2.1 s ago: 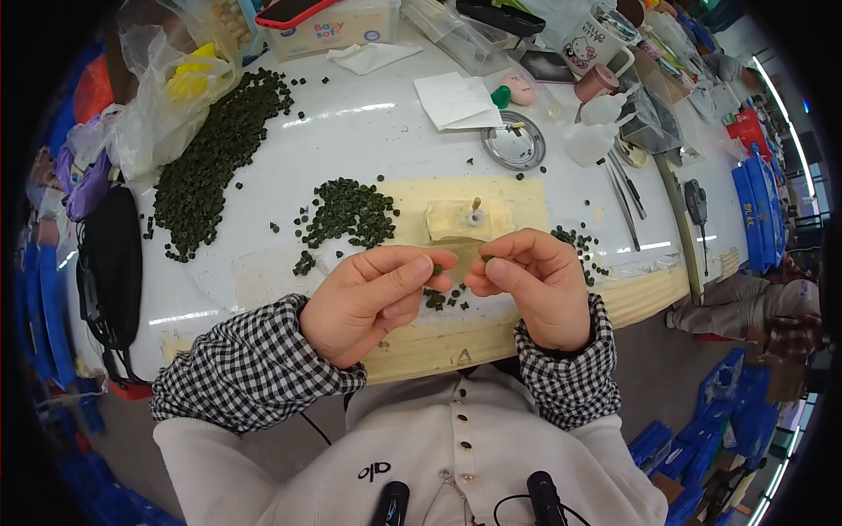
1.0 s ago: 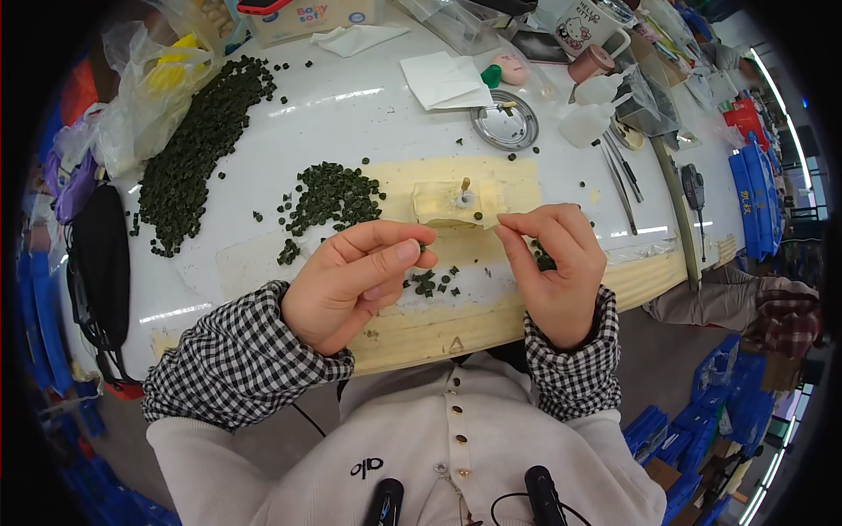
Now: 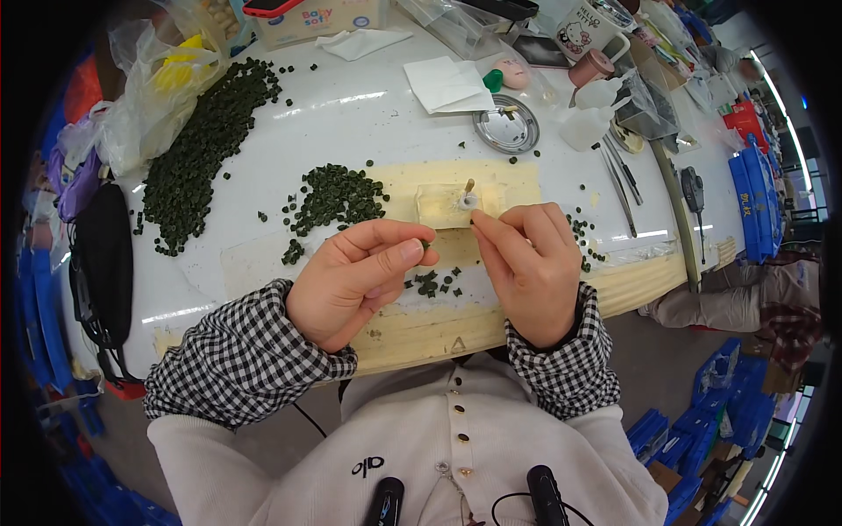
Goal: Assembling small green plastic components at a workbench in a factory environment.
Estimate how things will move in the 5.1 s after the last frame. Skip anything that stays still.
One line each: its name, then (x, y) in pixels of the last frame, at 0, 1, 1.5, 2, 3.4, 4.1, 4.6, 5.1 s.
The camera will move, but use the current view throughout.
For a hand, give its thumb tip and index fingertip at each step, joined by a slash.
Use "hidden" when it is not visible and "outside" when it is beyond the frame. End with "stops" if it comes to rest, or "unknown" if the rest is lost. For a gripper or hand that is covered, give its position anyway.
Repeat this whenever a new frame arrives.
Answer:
small dark green plastic piece: (426, 245) (431, 254) (436, 263) (440, 268) (427, 244) (429, 249) (426, 254) (426, 256)
small dark green round plastic cap: (472, 221) (452, 260) (436, 268) (436, 272) (421, 245) (426, 250) stops
left hand: (404, 247)/(428, 234) (411, 249)/(433, 252) (418, 264)/(434, 260) (419, 272)/(430, 270) (411, 264)/(417, 238) (414, 271)/(416, 247) stops
right hand: (489, 235)/(491, 220) (459, 275)/(453, 246) (445, 283)/(443, 254) (445, 284)/(445, 253) (453, 276)/(436, 242) (544, 333)/(494, 277) outside outside

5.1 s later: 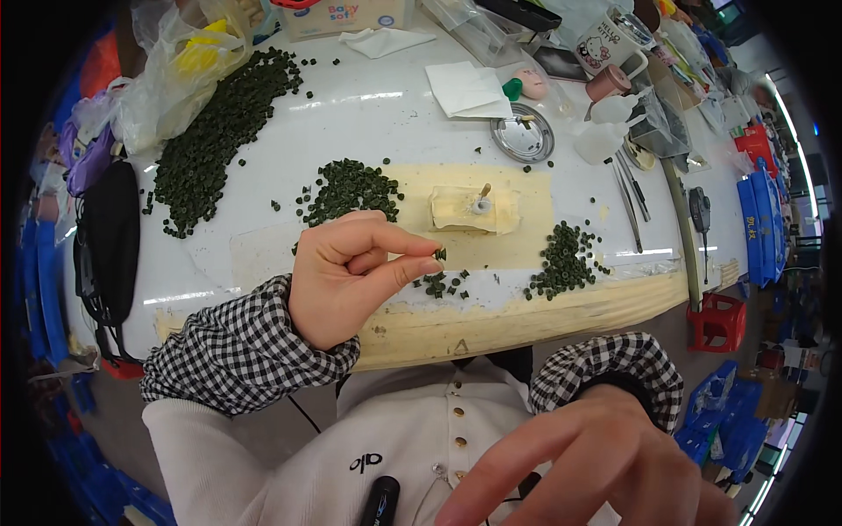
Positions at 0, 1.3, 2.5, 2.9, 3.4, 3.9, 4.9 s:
wooden-handled glue needle: (484, 192) (484, 192) (484, 192) (484, 192) (484, 192) (484, 192) (488, 227)
small dark green plastic piece: (438, 255) (429, 218) (433, 227) (433, 226) (432, 226) (433, 229) (440, 242)
small dark green round plastic cap: (442, 254) (432, 217) (437, 226) (436, 225) (436, 226) (437, 228) (445, 241)
left hand: (424, 271)/(430, 250) (412, 238)/(419, 214) (415, 244)/(425, 223) (415, 244)/(423, 221) (416, 244)/(424, 221) (417, 249)/(425, 223) (426, 261)/(435, 232)
right hand: outside (463, 261)/(443, 219) (464, 264)/(442, 226) (467, 263)/(444, 225) (467, 263)/(444, 225) (508, 225)/(502, 190) (485, 222)/(484, 211)

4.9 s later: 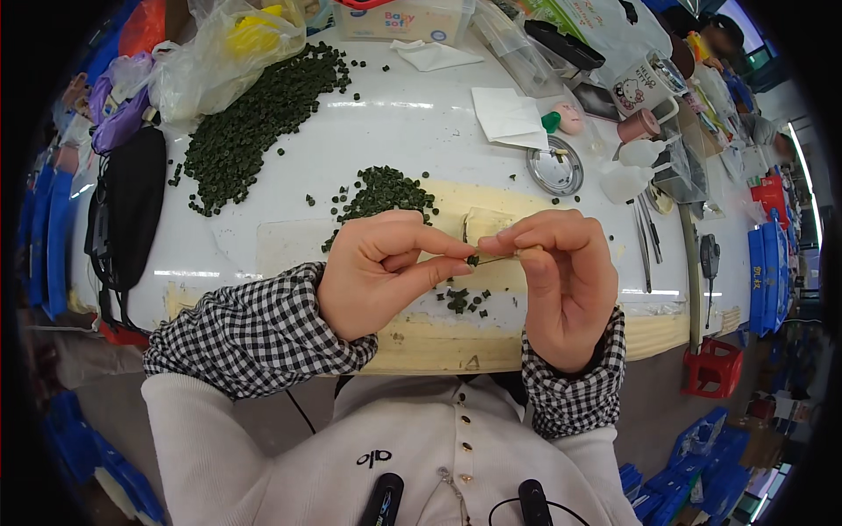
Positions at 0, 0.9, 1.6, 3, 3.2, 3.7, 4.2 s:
wooden-handled glue needle: (518, 252) (524, 254) (544, 227) (525, 222) stops
small dark green plastic piece: (471, 260) (471, 261) (471, 263) (461, 300) (459, 303) hidden hidden
small dark green round plastic cap: (475, 260) (475, 261) (475, 263) (463, 301) (462, 304) hidden hidden
left hand: (454, 277)/(467, 250) (455, 275)/(466, 252) (454, 278)/(464, 253) (450, 305)/(456, 289) (447, 308)/(452, 290) (449, 259)/(470, 262) (428, 219)/(442, 264)
right hand: (519, 249)/(519, 238) (531, 249)/(530, 239) (562, 221)/(564, 221) (593, 266)/(597, 257) (570, 277)/(574, 266) (596, 265)/(599, 259) (587, 263)/(596, 262)

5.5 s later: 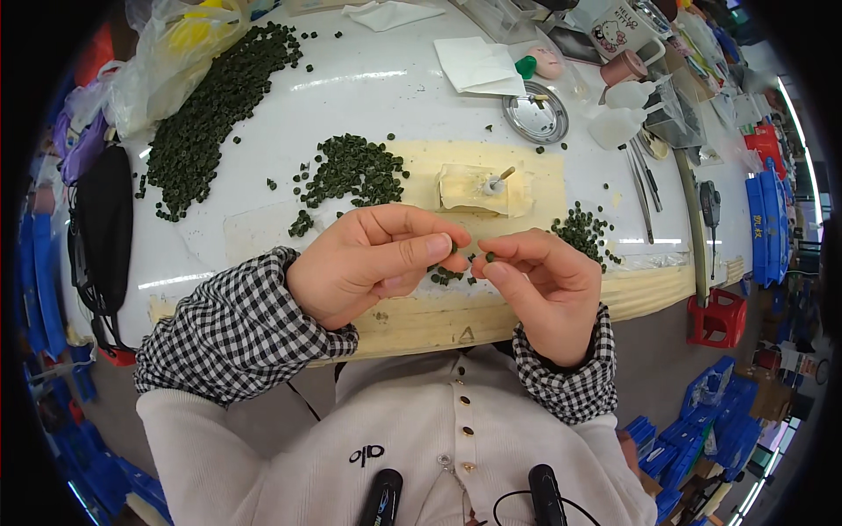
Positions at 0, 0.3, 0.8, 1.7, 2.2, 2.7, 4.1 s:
small dark green round plastic cap: (489, 256) (479, 250) (466, 254) (470, 253) (461, 232) (454, 237) (454, 230)
left hand: (430, 240)/(460, 239) (432, 241)/(461, 241) (442, 245)/(460, 257) (447, 260)/(454, 252) (432, 246)/(441, 229) (429, 253)/(435, 235) (424, 244)/(428, 225)
right hand: (487, 275)/(484, 246) (486, 259)/(482, 229) (473, 263)/(471, 232) (470, 264)/(479, 235) (472, 270)/(472, 227) (468, 274)/(456, 238) (511, 232)/(518, 186)

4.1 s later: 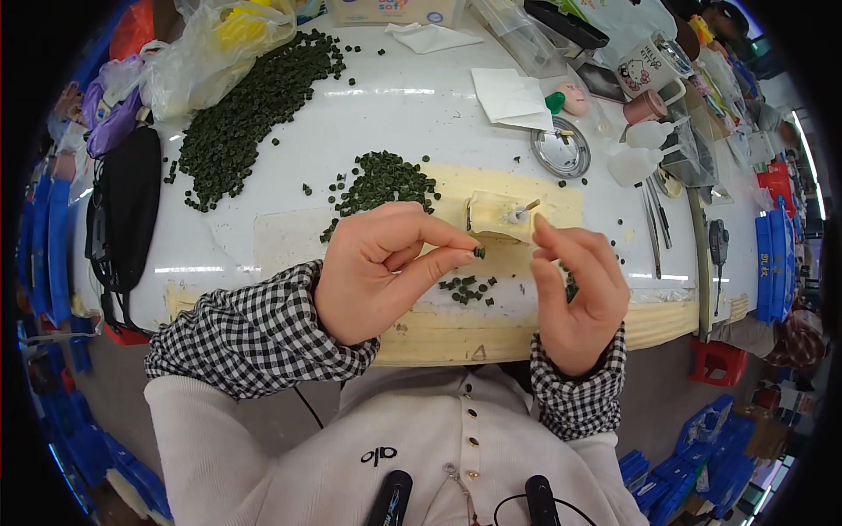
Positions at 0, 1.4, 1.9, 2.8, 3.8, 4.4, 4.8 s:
wooden-handled glue needle: (531, 205) (519, 252) (537, 204) (529, 203) stops
left hand: (453, 263)/(458, 246) (458, 270)/(467, 256) (455, 267)/(463, 253) (452, 263)/(465, 247) (453, 293)/(457, 282) (459, 255)/(475, 271) (464, 255)/(494, 264)
right hand: (533, 260)/(544, 218) (517, 247)/(525, 242) (547, 199)/(562, 198) (497, 294)/(488, 252) (573, 269)/(578, 264) (568, 279)/(565, 259) (550, 294)/(538, 267)

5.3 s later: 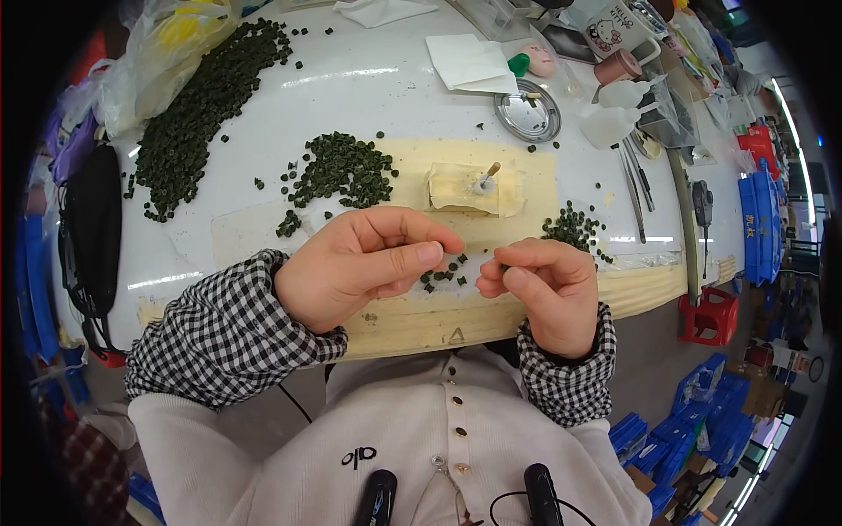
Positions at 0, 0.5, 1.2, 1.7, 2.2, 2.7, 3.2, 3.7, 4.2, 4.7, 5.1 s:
small dark green plastic piece: hidden (445, 252) (451, 269) (453, 271) (450, 248) (445, 250) (450, 256) (452, 265) (452, 269) (452, 258) (446, 248)
small dark green round plastic cap: (504, 268) (487, 267) (457, 275) (457, 274) (456, 249) (449, 251) (454, 258) (456, 266) (456, 270) (459, 259) (450, 248)
left hand: (424, 249)/(451, 245) (427, 265)/(440, 249) (437, 280)/(446, 265) (436, 287)/(442, 268) (425, 264)/(431, 241) unknown
right hand: (507, 280)/(497, 247) (487, 285)/(486, 255) (465, 282)/(461, 262) (466, 287)/(464, 260) (463, 281)/(464, 246) (466, 280)/(452, 250) (468, 283)/(461, 254) (465, 274)/(468, 256) (467, 275)/(466, 257) (515, 218)/(531, 188) (500, 176)/(508, 158)

